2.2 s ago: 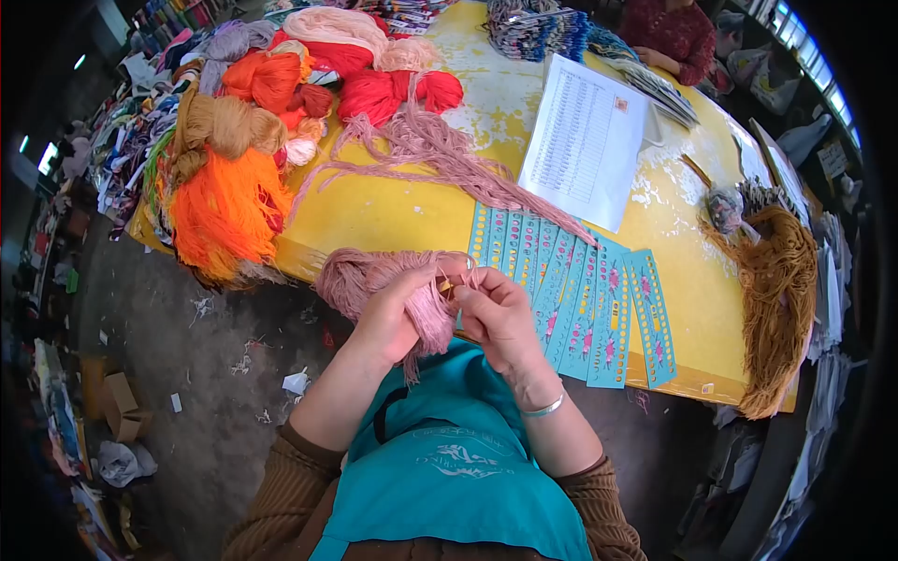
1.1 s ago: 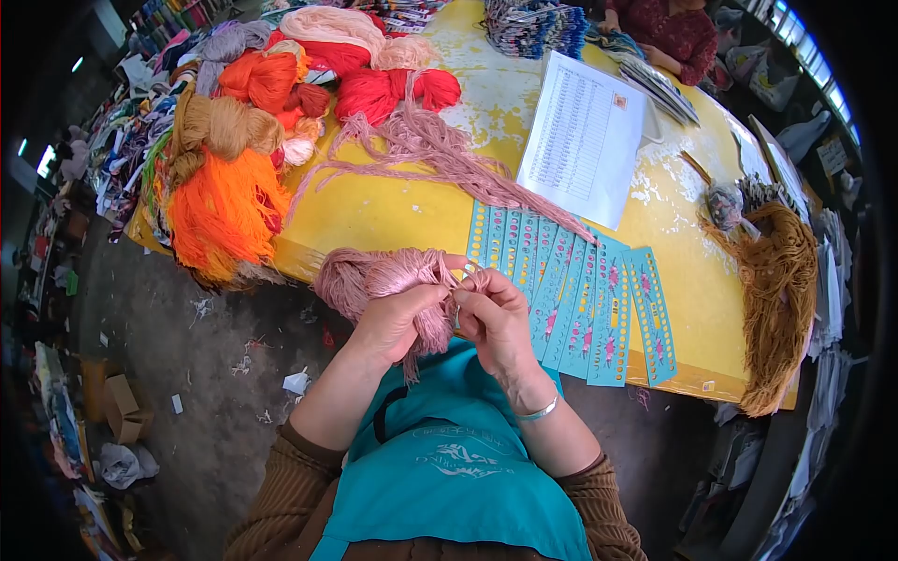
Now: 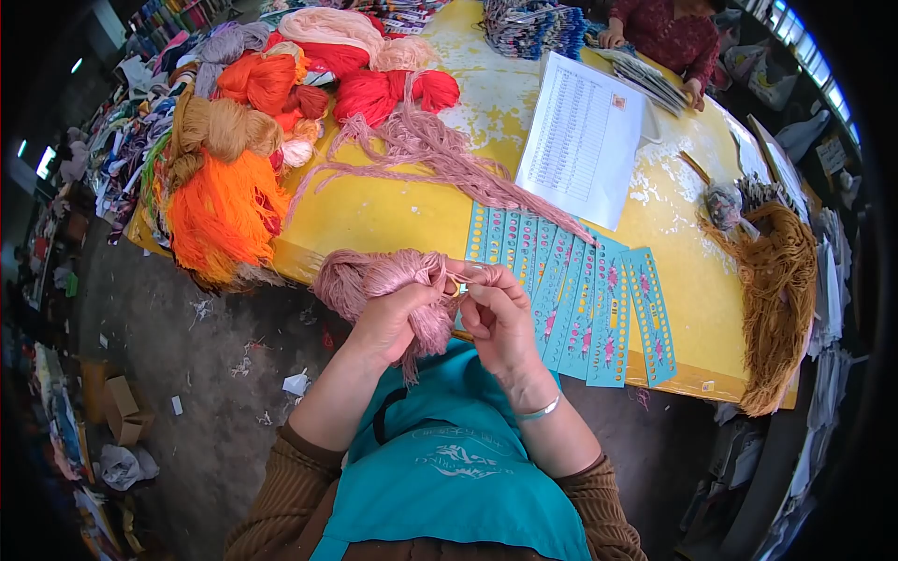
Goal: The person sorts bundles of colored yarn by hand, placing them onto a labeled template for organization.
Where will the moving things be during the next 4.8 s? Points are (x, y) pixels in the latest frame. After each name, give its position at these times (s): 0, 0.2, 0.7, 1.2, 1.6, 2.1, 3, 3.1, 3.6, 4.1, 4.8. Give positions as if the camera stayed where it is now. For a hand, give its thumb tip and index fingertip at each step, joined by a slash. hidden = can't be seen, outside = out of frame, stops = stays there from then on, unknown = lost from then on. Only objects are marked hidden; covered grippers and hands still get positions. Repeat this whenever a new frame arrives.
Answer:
dusty pink yarn skein: (376, 278) (375, 279) (265, 319) (184, 294) (401, 208) (514, 215) (560, 225) (566, 238) (571, 239) (569, 241) (564, 245)
thin bunch of pink strands: hidden hidden (560, 212) (786, 301) (733, 299) (726, 282) (725, 276) (721, 277) (714, 281) (708, 285) (706, 285)
teal punched thread card: (651, 316) (651, 316) (651, 316) (651, 316) (651, 316) (655, 320) (659, 320) (658, 318) (645, 324) (635, 328) (627, 325)
left hand: (435, 283)/(449, 265) (432, 291)/(452, 276) (124, 298)/(126, 308) (120, 246)/(124, 245) (412, 141)/(452, 117) (557, 189)/(553, 195) (622, 253)/(631, 235) (628, 265)/(632, 248) (628, 253)/(619, 262) (622, 245)/(613, 251) (616, 257)/(611, 257)
right hand: (475, 287)/(481, 287) (458, 291)/(462, 294) (697, 156)/(693, 162) (856, 270)/(851, 268) (751, 264)/(747, 274) (651, 290)/(669, 286) (638, 269)/(635, 267) (633, 272)/(631, 269) (630, 266)/(630, 264) (634, 255)/(633, 259) (627, 254)/(626, 255)

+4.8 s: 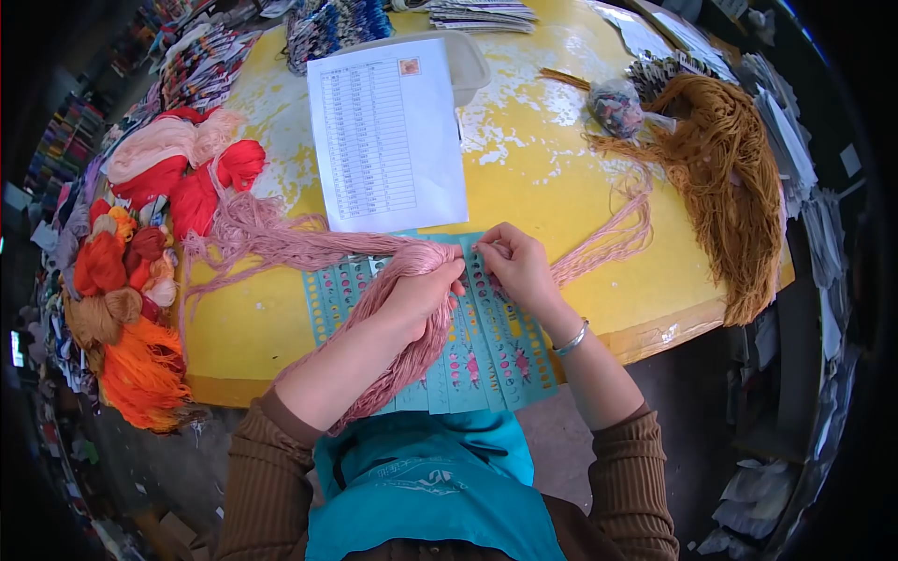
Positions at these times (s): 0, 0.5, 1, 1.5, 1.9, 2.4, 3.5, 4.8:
dusty pink yarn skein: (396, 280) (393, 275) (383, 282) (392, 281) (406, 276) (314, 321) (287, 336) (162, 441)
thin bunch of pink strands: (609, 238) (606, 240) (608, 238) (605, 241) (606, 239) (370, 231) (352, 247) hidden
teal punched thread card: (519, 328) (519, 330) (517, 324) (513, 324) (513, 323) (511, 327) (505, 321) (511, 309)
left hand: (465, 264)/(466, 260) (462, 258)/(468, 268) (439, 251)/(446, 265) (462, 257)/(459, 283) (475, 258)/(474, 264) (257, 230)/(258, 249) (251, 229)/(265, 239) (77, 437)/(72, 421)
right hand: (482, 249)/(484, 249) (478, 254)/(478, 247) (483, 253)/(483, 243) (465, 252)/(481, 242) (471, 242)/(470, 237) (471, 231)/(472, 250) (481, 243)/(477, 240) (499, 221)/(501, 223)

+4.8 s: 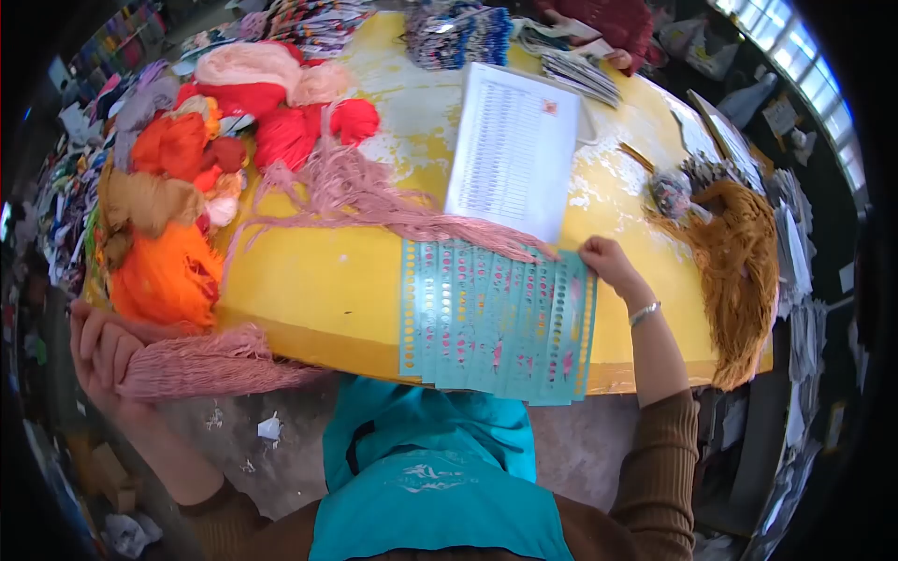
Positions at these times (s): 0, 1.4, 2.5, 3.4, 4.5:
dusty pink yarn skein: (203, 365) (243, 470) (261, 418) (282, 465) (729, 360)
left hand: (75, 324)/(81, 298) (306, 545)/(323, 509) (302, 421)/(286, 405) (268, 473)/(254, 476) (432, 458)/(441, 435)
right hand: (581, 253)/(581, 255) (239, 431)/(229, 415) (271, 446)/(254, 386) (285, 461)/(265, 425) (747, 335)/(747, 324)

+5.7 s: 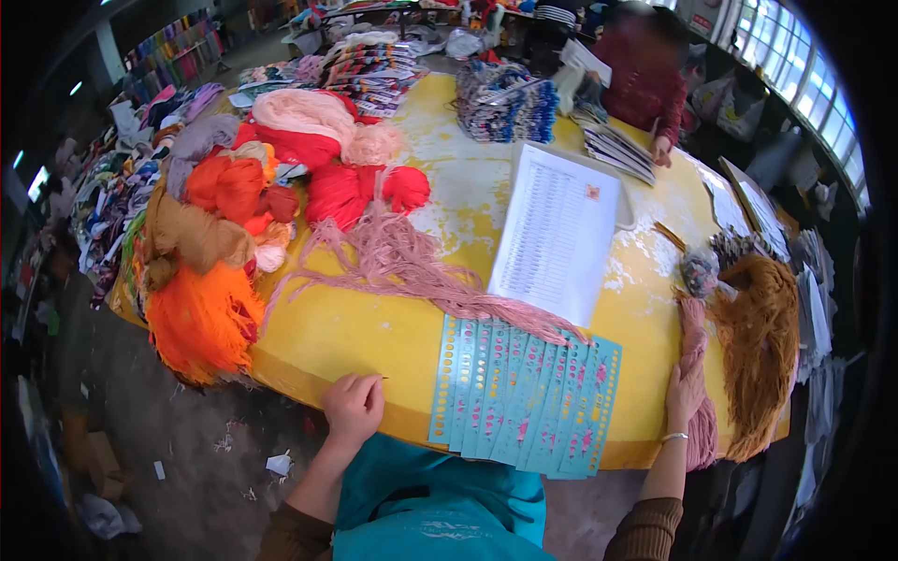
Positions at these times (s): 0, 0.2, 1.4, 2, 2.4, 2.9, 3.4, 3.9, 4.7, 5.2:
dusty pink yarn skein: (695, 367) (692, 365) (686, 369) (692, 329) (690, 332) (687, 345) (691, 363) stops
left hand: (378, 383)/(379, 382) (377, 387)/(376, 388) (374, 392)/(369, 396) (373, 393)/(366, 400) (375, 394)/(368, 400) (376, 397)/(370, 404) (378, 392)/(374, 399) (381, 389)/(381, 390) stops

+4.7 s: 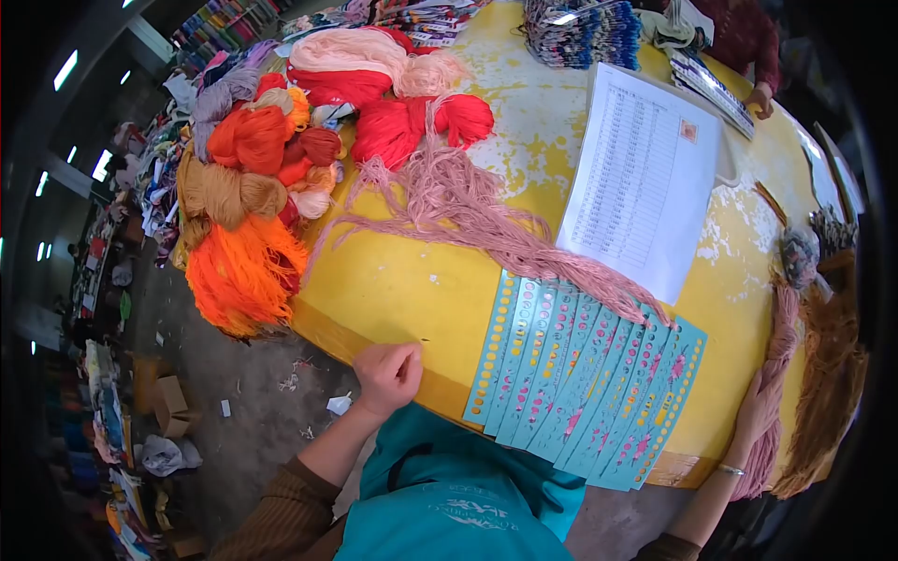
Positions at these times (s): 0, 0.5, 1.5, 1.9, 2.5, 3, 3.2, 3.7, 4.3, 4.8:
left hand: (415, 351)/(417, 354) (414, 355)/(416, 354) (456, 402)/(460, 415) outside unknown
right hand: (763, 374)/(788, 363) (761, 375)/(788, 363) (761, 376)/(791, 364) (761, 375)/(790, 364) (761, 375)/(791, 364) (761, 376)/(791, 364) (761, 375)/(790, 365) (762, 374)/(792, 360) (471, 394)/(459, 334) (435, 367)/(432, 328)

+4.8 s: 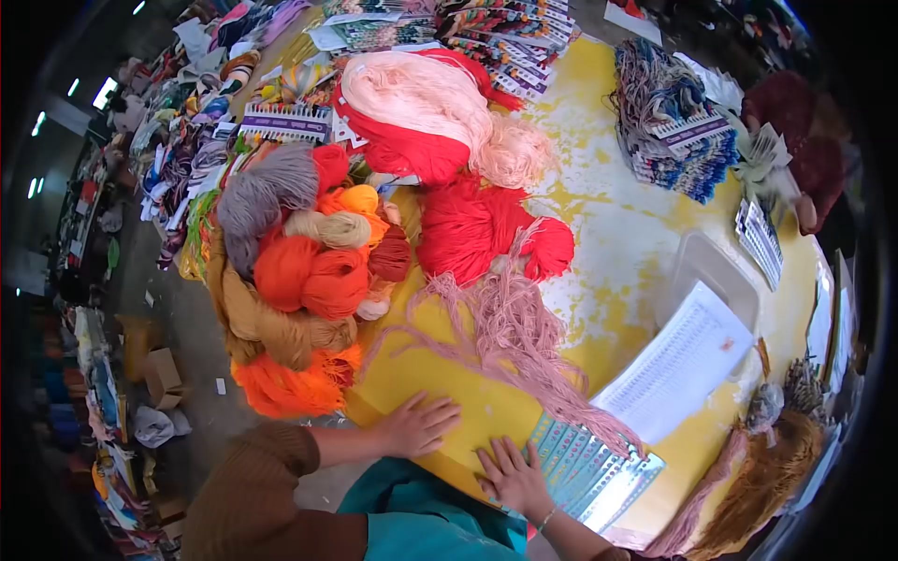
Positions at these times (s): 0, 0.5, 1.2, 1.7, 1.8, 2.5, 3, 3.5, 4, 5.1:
heap of grey, orange, red and tan yarn skeins: (297, 259) (297, 259) (292, 248) (303, 250) (303, 251) (288, 306) (302, 263) (297, 256) stops
left hand: (440, 446)/(458, 418) (423, 470)/(445, 444) (230, 269)/(208, 193) (257, 289)/(252, 267) (258, 302)/(254, 289) (264, 380)/(268, 375) (262, 298)/(255, 279) (267, 306)/(258, 285) (268, 309)/(260, 292) (266, 311)/(263, 296)
right hand: (483, 481)/(484, 454) (474, 484)/(475, 451) (325, 199)/(370, 156) (314, 150)/(333, 146) (291, 172)/(309, 169) (236, 239)/(244, 209) (331, 209)/(348, 194) (319, 187)/(320, 184) (316, 185)/(317, 181) (313, 185)/(312, 181)

